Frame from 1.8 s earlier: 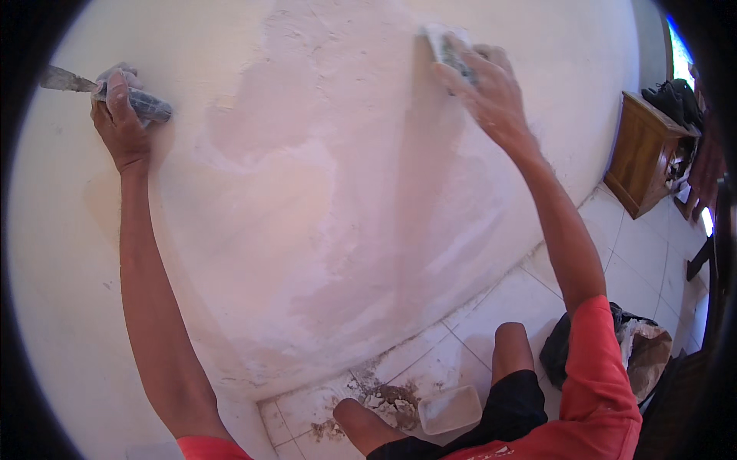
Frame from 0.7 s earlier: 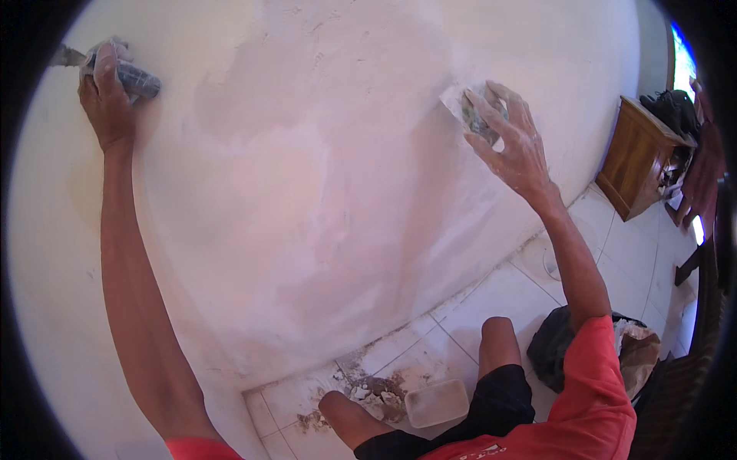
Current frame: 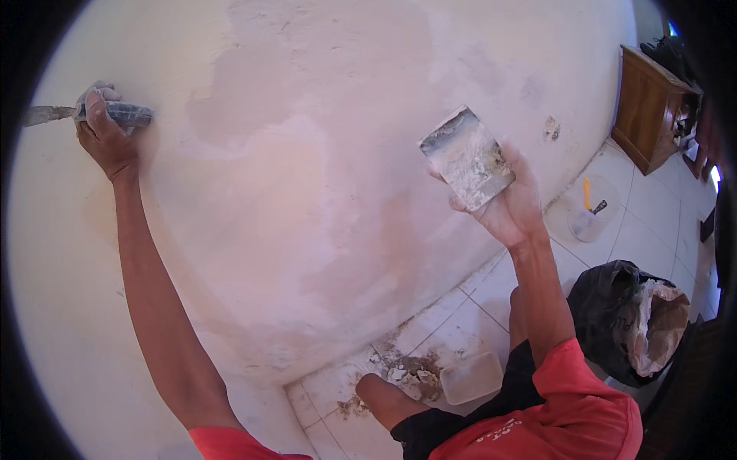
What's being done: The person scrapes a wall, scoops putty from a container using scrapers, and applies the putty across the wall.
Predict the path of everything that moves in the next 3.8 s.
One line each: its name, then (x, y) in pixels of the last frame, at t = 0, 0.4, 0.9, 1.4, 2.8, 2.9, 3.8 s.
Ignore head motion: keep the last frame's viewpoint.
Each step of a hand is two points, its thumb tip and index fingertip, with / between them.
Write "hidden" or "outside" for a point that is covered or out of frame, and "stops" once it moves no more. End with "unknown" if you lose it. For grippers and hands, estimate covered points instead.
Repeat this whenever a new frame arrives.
rectangular putty scraper with green grip: (466, 159) (491, 139) (447, 101) (471, 96) (363, 149) (359, 180) (437, 82)
right hand: (501, 142)/(457, 135) (487, 161)/(481, 146) (458, 117)/(439, 93) (486, 109)/(468, 82) (370, 170)/(358, 133) (373, 196)/(354, 163) (448, 104)/(434, 60)

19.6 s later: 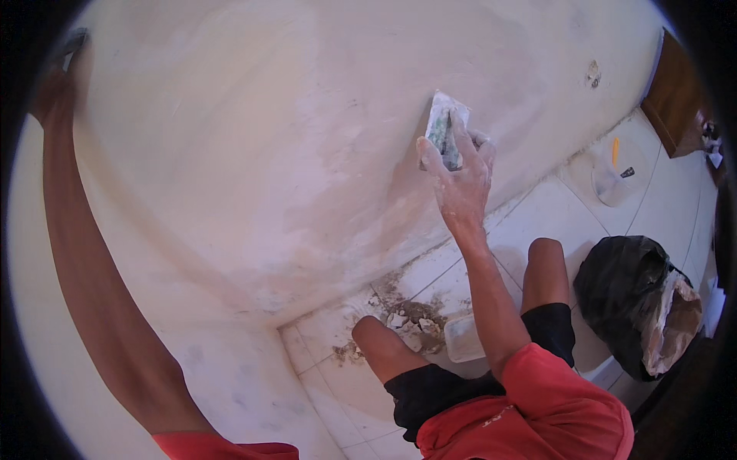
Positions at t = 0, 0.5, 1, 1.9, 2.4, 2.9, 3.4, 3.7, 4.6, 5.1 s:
pointed metal trowel with dark handle: hidden hidden (60, 92) (435, 282) (439, 299) (427, 300) (120, 131) (107, 111) (83, 57) (77, 57)
rectangular putty scraper with green grip: (444, 130) (382, 184) (484, 207) (511, 217) (490, 239) (506, 267) (466, 161) (412, 144) (450, 129) (406, 177)
right hand: (418, 154)/(450, 120) (376, 213)/(389, 167) (556, 206)/(462, 172) (530, 264)/(493, 211) (520, 274)/(485, 229) (549, 280)/(509, 273) (472, 195)/(460, 161) (416, 168)/(412, 136) (423, 148)/(454, 120) (390, 199)/(410, 159)

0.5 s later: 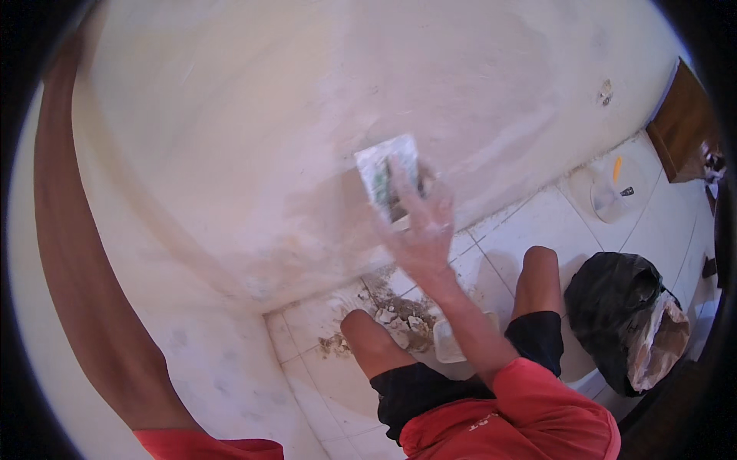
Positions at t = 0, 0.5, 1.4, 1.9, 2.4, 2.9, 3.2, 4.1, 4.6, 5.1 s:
pointed metal trowel with dark handle: hidden hidden (435, 281) (438, 299) (425, 298) (122, 91) (113, 69) hidden hidden hidden
rectangular putty scraper with green grip: (389, 176) (495, 210) (520, 222) (495, 243) (511, 271) (479, 162) (423, 139) (462, 129) (413, 172) (405, 178)
right hand: (379, 205)/(399, 159) (567, 217)/(475, 172) (533, 271)/(502, 214) (521, 280)/(491, 232) (550, 289)/(514, 278) (480, 197)/(475, 161) (424, 163)/(425, 130) (433, 144)/(467, 121) (394, 192)/(419, 155) (385, 198)/(411, 159)

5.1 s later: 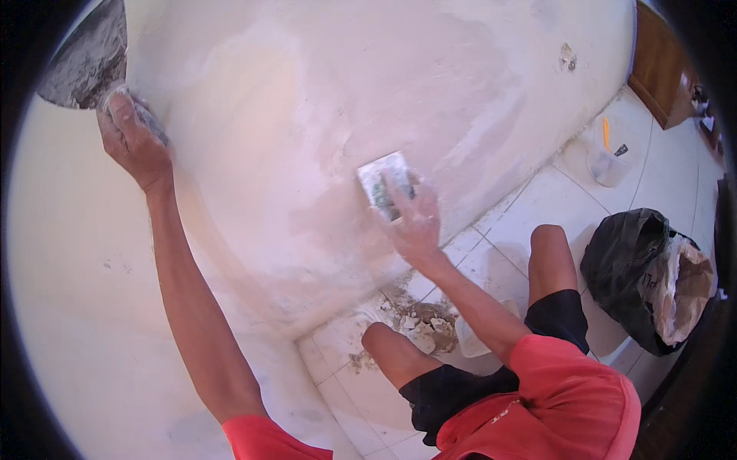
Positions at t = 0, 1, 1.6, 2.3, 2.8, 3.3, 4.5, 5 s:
pointed metal trowel with dark handle: (94, 69) (80, 80) (89, 79) (95, 82) hidden hidden hidden hidden
rectangular putty scraper with green grip: (386, 184) (469, 143) (498, 78) outside (488, 42) (516, 113) (488, 123) (469, 180)
left hand: (113, 98)/(129, 94) (109, 108)/(127, 104) (106, 111)/(128, 102) (110, 114)/(126, 104) unknown
right hand: (373, 205)/(387, 166) (463, 163)/(471, 130) (499, 99)/(491, 69) outside (496, 62)/(474, 29) (515, 127)/(509, 97) (479, 140)/(483, 111) (457, 195)/(470, 177)

